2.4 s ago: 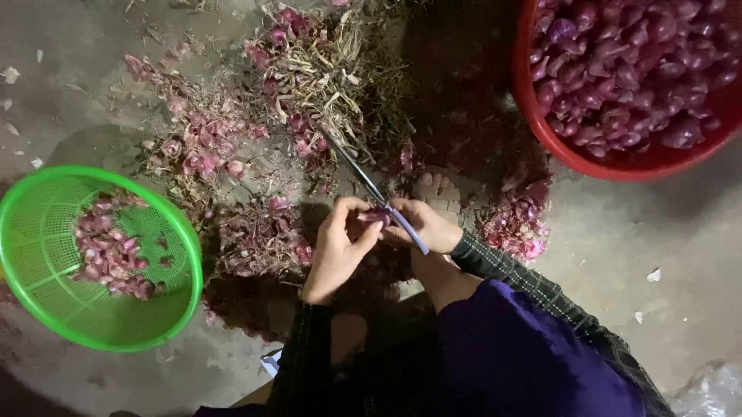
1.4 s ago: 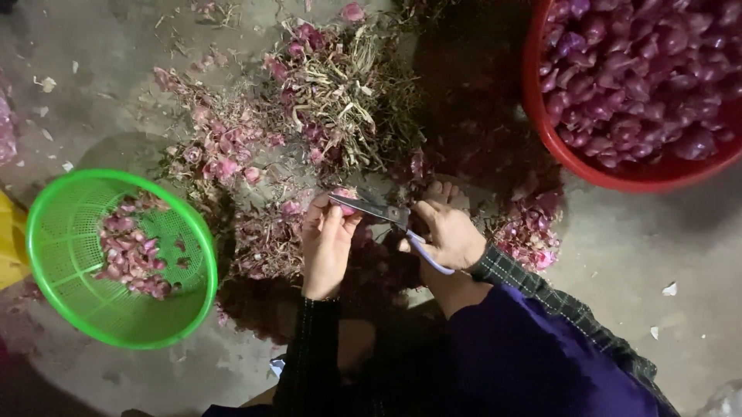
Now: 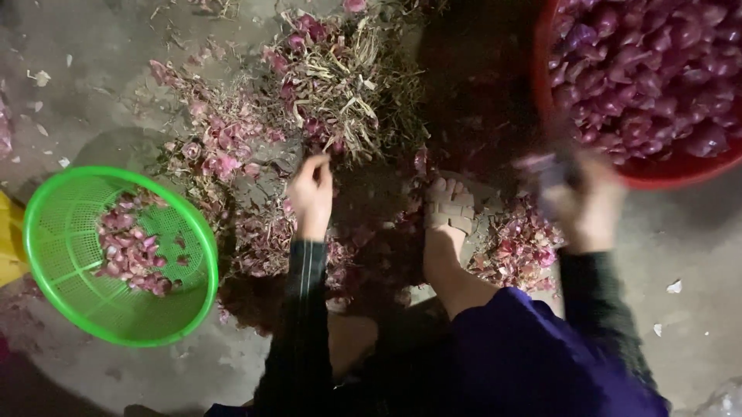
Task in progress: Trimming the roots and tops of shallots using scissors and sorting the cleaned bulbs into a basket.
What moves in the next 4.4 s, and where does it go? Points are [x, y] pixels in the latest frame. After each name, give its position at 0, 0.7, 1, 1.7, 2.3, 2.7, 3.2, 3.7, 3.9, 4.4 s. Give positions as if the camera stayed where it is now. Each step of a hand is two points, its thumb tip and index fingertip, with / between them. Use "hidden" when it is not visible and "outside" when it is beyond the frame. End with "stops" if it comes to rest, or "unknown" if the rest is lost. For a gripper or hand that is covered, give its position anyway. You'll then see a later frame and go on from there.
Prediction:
scissors with purple handles: [559, 168] [404, 193] [404, 196] [412, 188] [398, 189] [383, 202] [400, 188] [420, 177] [419, 168] [594, 161]
purple shallot: hidden [340, 164] [312, 180] [322, 148] [318, 166] [325, 179] [329, 183] [390, 204] hidden hidden
left hand: [327, 166]/[327, 153] [342, 173]/[339, 163] [320, 184]/[317, 174] [334, 152]/[326, 145] [325, 168]/[319, 151] [329, 188]/[322, 179] [325, 184]/[325, 174] [394, 207]/[389, 198] [378, 205]/[375, 196] [254, 157]/[248, 151]
right hand: [552, 160]/[542, 163] [406, 209]/[425, 205] [412, 213]/[424, 201] [420, 206]/[433, 204] [404, 212]/[415, 197] [392, 227]/[407, 197] [400, 214]/[410, 196] [404, 210]/[406, 203] [416, 195]/[418, 184] [457, 170]/[465, 161]

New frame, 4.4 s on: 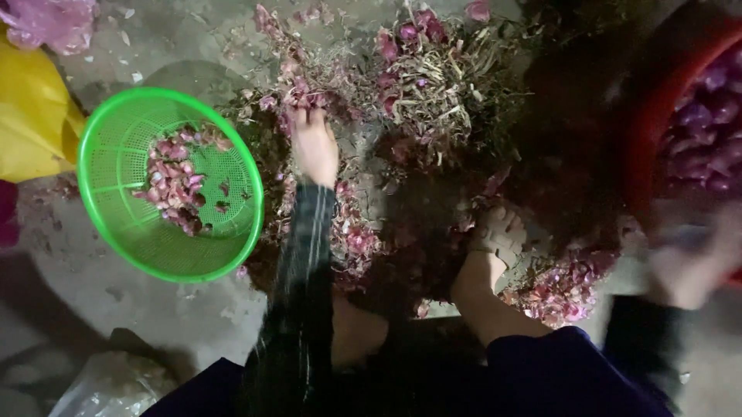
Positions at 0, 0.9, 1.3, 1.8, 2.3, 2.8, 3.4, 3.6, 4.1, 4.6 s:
scissors with purple handles: [691, 236] [666, 217] [529, 184] [479, 179] [509, 176] [486, 199] [486, 203] [487, 203] [482, 205] [477, 205]
small pink shallot: hidden hidden hidden hidden [316, 128] [328, 168] [345, 189] [339, 185] [357, 182] hidden
left hand: [325, 125]/[323, 118] [284, 170]/[288, 177] [290, 172]/[308, 179] [301, 108]/[293, 85] [307, 127]/[314, 120] [317, 163]/[323, 156] [337, 186]/[346, 180] [331, 189]/[342, 173] [338, 176]/[354, 176] [232, 209]/[234, 215]
right hand: [535, 201]/[544, 194] [632, 215]/[657, 212] [530, 217]/[541, 190] [486, 203]/[502, 181] [506, 198]/[526, 186] [488, 226]/[501, 210] [486, 229]/[500, 205] [486, 230]/[500, 206] [479, 233]/[493, 217] [476, 232]/[488, 207]

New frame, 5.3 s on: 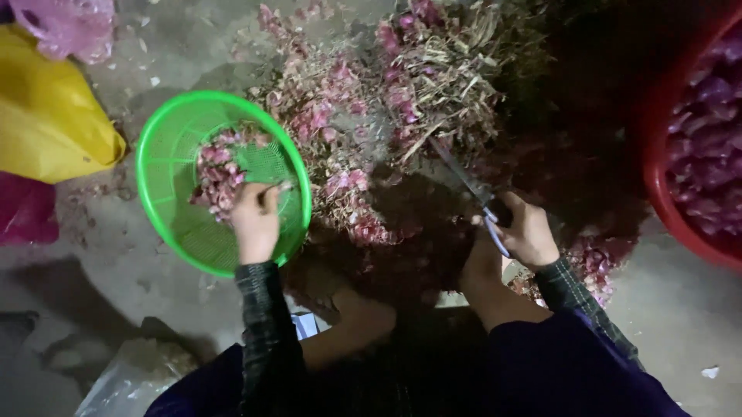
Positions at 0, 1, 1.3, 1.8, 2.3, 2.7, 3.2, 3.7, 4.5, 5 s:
scissors with purple handles: [478, 197] [486, 200] [493, 206] [491, 196] [468, 211] [445, 216] [497, 180] hidden outside [560, 403]
purple shallot: hidden hidden hidden [404, 138] [395, 168] [395, 182] [427, 193] outside outside outside
left hand: [277, 189]/[272, 191] [212, 182]/[219, 189] [256, 193]/[248, 197] [418, 148]/[404, 126] [403, 171]/[397, 157] [401, 185]/[399, 180] [431, 209]/[432, 172] outside outside outside/[424, 412]
right hand: [480, 226]/[492, 203] [486, 221]/[496, 193] [490, 225]/[503, 204] [491, 221]/[507, 205] [468, 231]/[486, 232] [447, 228]/[464, 229] [461, 249]/[489, 222] unknown

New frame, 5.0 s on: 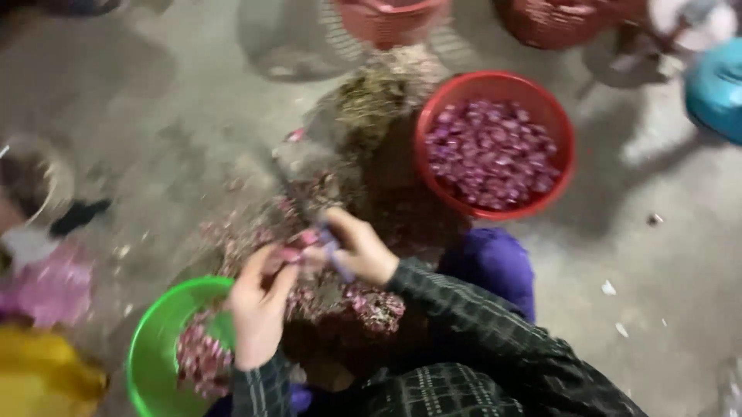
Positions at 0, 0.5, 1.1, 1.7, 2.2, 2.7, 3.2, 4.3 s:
scissors with purple handles: [313, 222] [275, 238] [325, 220] [311, 270] [322, 266] [366, 239] [445, 249] [391, 257]
bunch of shallots with dry stalks: [313, 199] [313, 199] [313, 199] [313, 199] [313, 199] [313, 199] [324, 209] [324, 195]
purple shallot: [301, 243] [295, 247] [284, 251] [244, 247] [256, 253] [323, 257] hidden hidden
left hand: [293, 271]/[283, 244] [276, 262]/[283, 246] [278, 255]/[276, 244] [246, 264]/[244, 252] [255, 259]/[255, 249] [332, 263]/[323, 257] [333, 242]/[331, 200] [325, 251]/[315, 233]
right hand: [312, 256]/[315, 228] [314, 266]/[303, 239] [317, 267]/[311, 235] [316, 304]/[326, 263] [326, 295]/[342, 277] [360, 269]/[367, 263] [446, 295]/[426, 269] [395, 268]/[398, 265]

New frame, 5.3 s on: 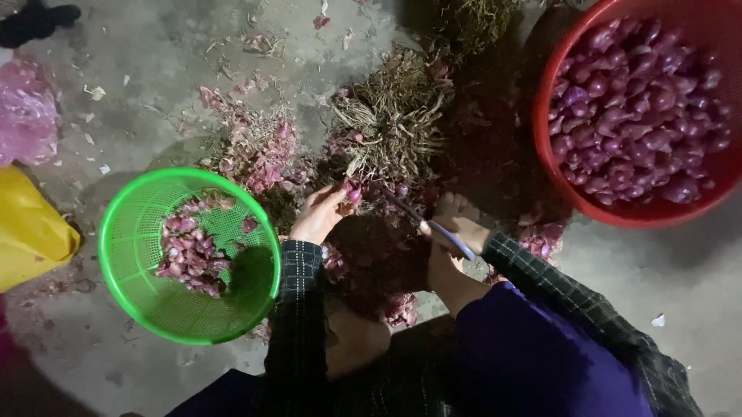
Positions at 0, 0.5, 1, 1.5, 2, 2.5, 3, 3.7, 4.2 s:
scissors with purple handles: [420, 219] [405, 208] [408, 192] [449, 171] [456, 177] [434, 181] [443, 176] [419, 191] [432, 201]
purple shallot: [352, 192] [352, 192] [391, 200] [404, 203] [407, 199] [407, 211] [417, 214] [400, 218] [397, 214]
purple shallot: hidden [361, 200] [402, 207] [422, 198] [425, 194] [425, 202] hidden hidden hidden
left hand: [348, 188]/[352, 184] [355, 196]/[357, 185] [394, 207]/[391, 176] [399, 221]/[402, 185] [400, 199]/[396, 187] [405, 227]/[408, 203] [410, 219]/[417, 212] [389, 204]/[391, 203] [389, 198]/[395, 194]
right hand: [427, 233]/[437, 231] [410, 227]/[413, 213] [398, 222]/[410, 197] [416, 201]/[426, 200] [412, 213]/[423, 203] [411, 215]/[418, 195] [419, 218]/[427, 207] [416, 229]/[412, 207] [425, 223]/[435, 202]

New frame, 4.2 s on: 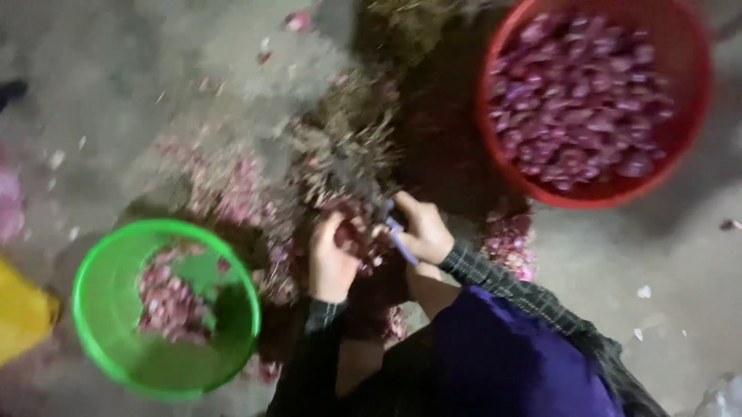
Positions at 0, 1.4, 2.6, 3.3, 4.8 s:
scissors with purple handles: [383, 211] [474, 171] [394, 219] [399, 228] [408, 191]
purple shallot: [351, 229] [384, 216] [332, 208] [341, 216] [388, 234]
left hand: [341, 215]/[347, 210] [385, 199]/[393, 187] [328, 212]/[325, 194] [331, 214]/[337, 210] [365, 232]/[370, 228]
right hand: [380, 233]/[387, 210] [450, 171]/[459, 157] [399, 245]/[413, 227] [407, 254]/[413, 228] [393, 229]/[394, 234]

